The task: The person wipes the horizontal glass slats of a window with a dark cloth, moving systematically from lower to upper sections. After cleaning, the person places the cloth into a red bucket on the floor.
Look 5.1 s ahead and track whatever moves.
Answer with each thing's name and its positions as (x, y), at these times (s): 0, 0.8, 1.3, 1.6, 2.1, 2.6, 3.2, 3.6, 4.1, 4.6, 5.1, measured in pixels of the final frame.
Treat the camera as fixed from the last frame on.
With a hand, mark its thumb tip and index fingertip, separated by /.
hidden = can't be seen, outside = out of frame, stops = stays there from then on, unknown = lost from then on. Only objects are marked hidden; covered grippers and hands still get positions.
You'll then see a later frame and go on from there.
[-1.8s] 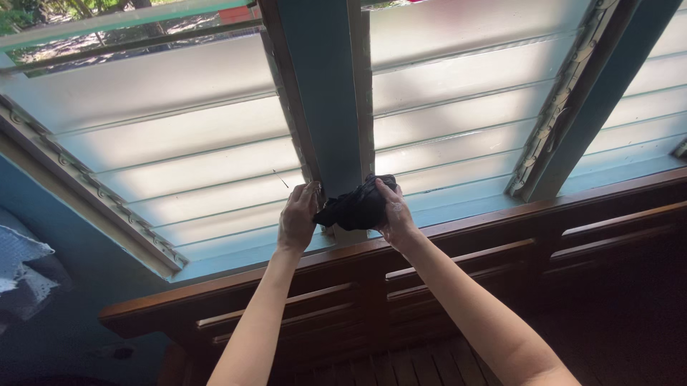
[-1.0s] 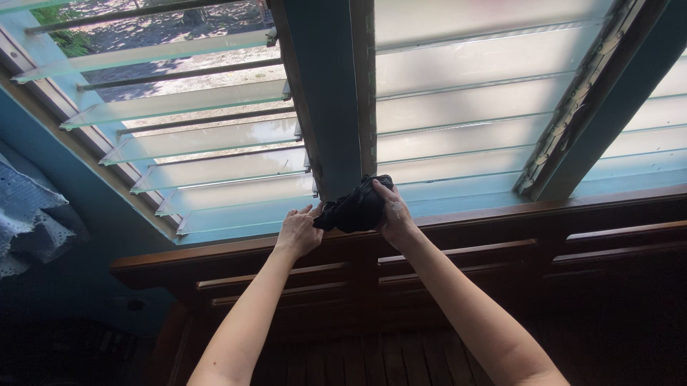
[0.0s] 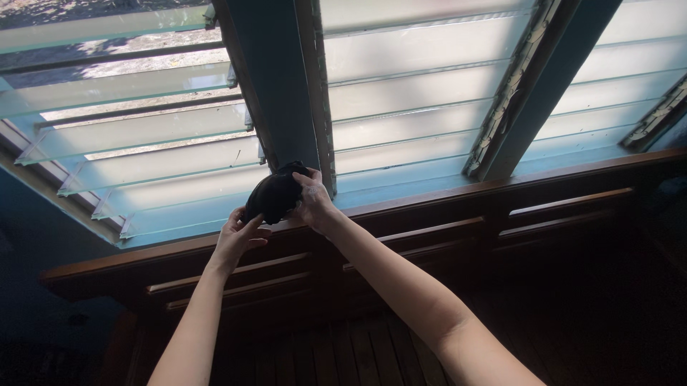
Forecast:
dark cloth: (276, 195) (226, 183) (241, 208) (221, 218) (244, 204) (286, 193) (180, 207) (267, 206) (215, 209) (185, 216) (284, 204)
left hand: (261, 217)/(253, 208) (197, 195)/(197, 185) (218, 205)/(213, 208) (215, 211)/(219, 219) (203, 214)/(205, 215) (147, 194)/(158, 203) (132, 200)/(143, 207) (147, 206)/(158, 214) (128, 203)/(142, 211) (135, 210)/(148, 216) (192, 208)/(203, 215)
right hand: (295, 172)/(301, 169) (258, 163)/(261, 167) (269, 184)/(271, 186) (220, 220)/(225, 206) (241, 217)/(248, 195) (246, 195)/(262, 186) (175, 220)/(177, 197) (272, 214)/(283, 191) (213, 214)/(231, 197) (195, 221)/(191, 199) (289, 209)/(296, 199)

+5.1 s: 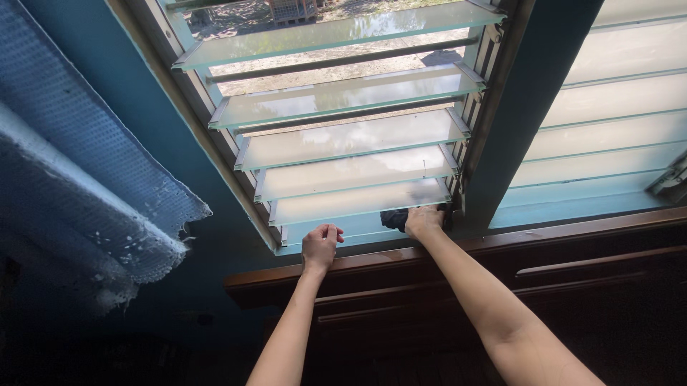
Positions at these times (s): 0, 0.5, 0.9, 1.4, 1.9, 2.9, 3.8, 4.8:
dark cloth: (406, 219) (338, 233) (397, 203) (389, 182) (384, 169) (322, 204) (296, 209) (332, 199)
left hand: (333, 225)/(341, 232) (312, 234)/(322, 241) (330, 216)/(334, 216) (344, 218)/(335, 206) (291, 215)/(285, 202) (301, 231)/(298, 211) (286, 226)/(280, 232) (314, 217)/(312, 196)
right hand: (414, 224)/(416, 213) (351, 232)/(344, 219) (411, 200)/(401, 185) (391, 186)/(401, 157) (350, 178)/(365, 169) (341, 207)/(337, 186) (294, 216)/(302, 189) (331, 206)/(335, 176)

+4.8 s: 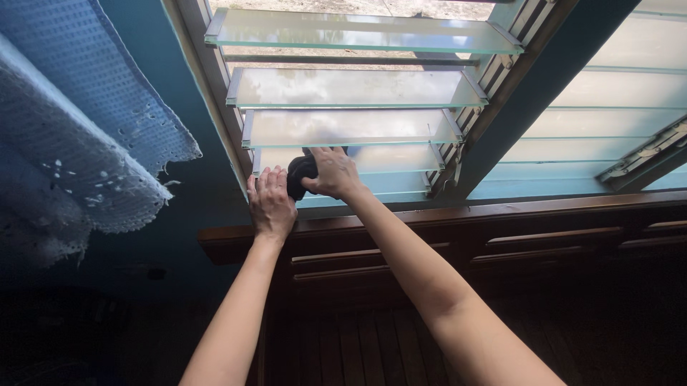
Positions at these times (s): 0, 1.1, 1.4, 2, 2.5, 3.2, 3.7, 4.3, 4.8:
dark cloth: (306, 175) (384, 209) (368, 220) (351, 204) (350, 189) (348, 194) (309, 173) (265, 193) (259, 166)
left hand: (283, 194)/(282, 170) (267, 229)/(258, 199) (343, 265)/(338, 214) (296, 209)/(294, 217) (300, 185)/(290, 182) (311, 198)/(314, 195) (249, 164)/(260, 164) (218, 178)/(222, 166) (209, 176)/(209, 157)
right hand: (305, 182)/(309, 149) (389, 231)/(385, 215) (385, 239)/(388, 226) (387, 185)/(401, 177) (415, 171)/(395, 164) (404, 176)/(397, 164) (350, 142)/(336, 129) (293, 173)/(276, 167) (225, 173)/(226, 157)

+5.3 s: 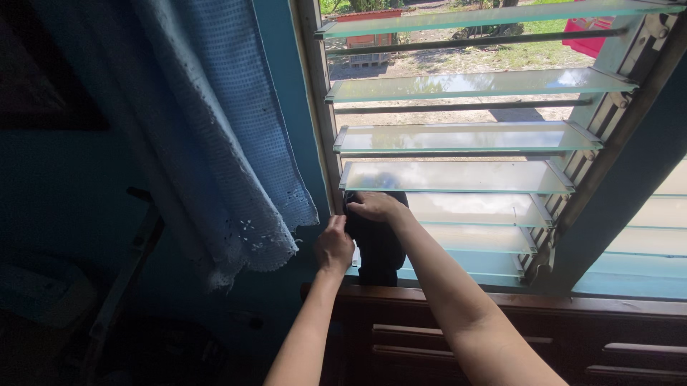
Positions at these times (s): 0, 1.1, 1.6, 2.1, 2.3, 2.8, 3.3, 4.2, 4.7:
dark cloth: (378, 234) (472, 240) (475, 254) (494, 256) (511, 249) (486, 253) (483, 243) (471, 231) (464, 244)
left hand: (342, 229)/(345, 216) (413, 240)/(416, 219) (416, 248)/(412, 217) (417, 243)/(418, 217) (417, 245)/(417, 219) (412, 246)/(414, 220) (407, 241)/(408, 214) (423, 231)/(424, 211) (418, 229)/(417, 213)
right hand: (349, 206)/(359, 197) (468, 214)/(474, 199) (479, 266)/(475, 260) (520, 247)/(499, 229) (552, 237)/(526, 215) (521, 248)/(495, 230) (520, 234)/(497, 220) (508, 219)/(486, 205) (492, 241)/(472, 225)

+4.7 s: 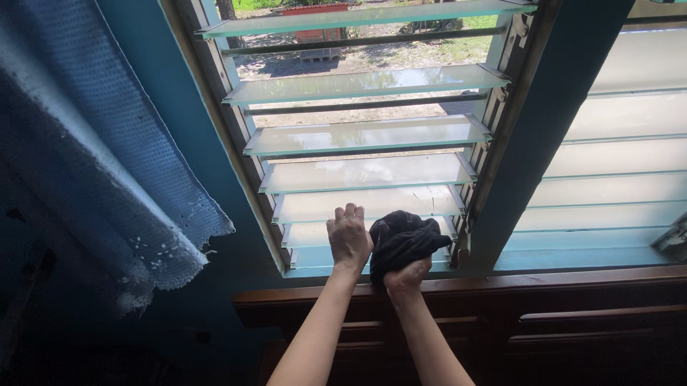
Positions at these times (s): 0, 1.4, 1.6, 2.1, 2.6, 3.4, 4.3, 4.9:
dark cloth: (404, 241) (316, 232) (331, 210) (323, 201) (327, 212) (333, 207) (419, 226) (392, 216)
left hand: (359, 228)/(358, 212) (279, 228)/(279, 205) (283, 230)/(281, 213) (294, 237)/(290, 217) (291, 228)/(289, 221) (289, 223)/(287, 207) (348, 226)/(350, 195) (357, 221)/(360, 193)
right hand: (428, 238)/(411, 222) (330, 219)/(315, 212) (321, 204)/(315, 201) (271, 168)/(297, 175) (329, 194)/(330, 196) (319, 203)/(322, 173) (422, 222)/(421, 208) (431, 192)/(416, 180)

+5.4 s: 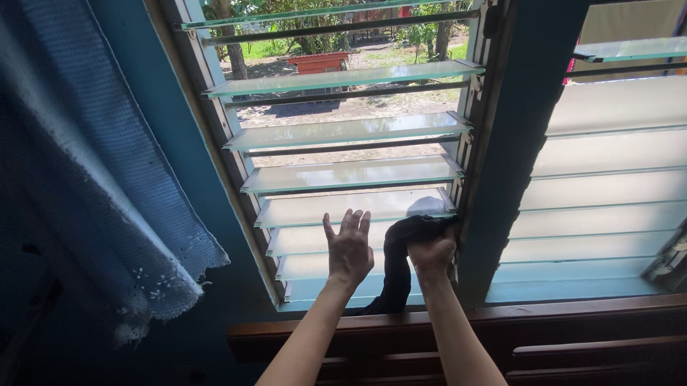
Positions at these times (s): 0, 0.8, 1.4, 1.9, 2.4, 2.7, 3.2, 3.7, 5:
dark cloth: (408, 236) (296, 231) (294, 210) (298, 204) (321, 216) (301, 217) (306, 215) (334, 214) (354, 219)
left hand: (364, 247)/(365, 215) (277, 252)/(276, 221) (286, 233)/(284, 214) (287, 231)/(286, 226) (288, 233)/(284, 225) (281, 230)/(276, 225) (267, 220)/(263, 190) (302, 212)/(304, 189) (299, 216)/(300, 197)
right hand: (453, 214)/(440, 201) (319, 208)/(296, 201) (279, 196)/(284, 187) (251, 175)/(281, 174) (299, 179)/(312, 190) (257, 206)/(281, 183) (286, 205)/(302, 176) (321, 207)/(337, 174) (362, 174)/(379, 172)

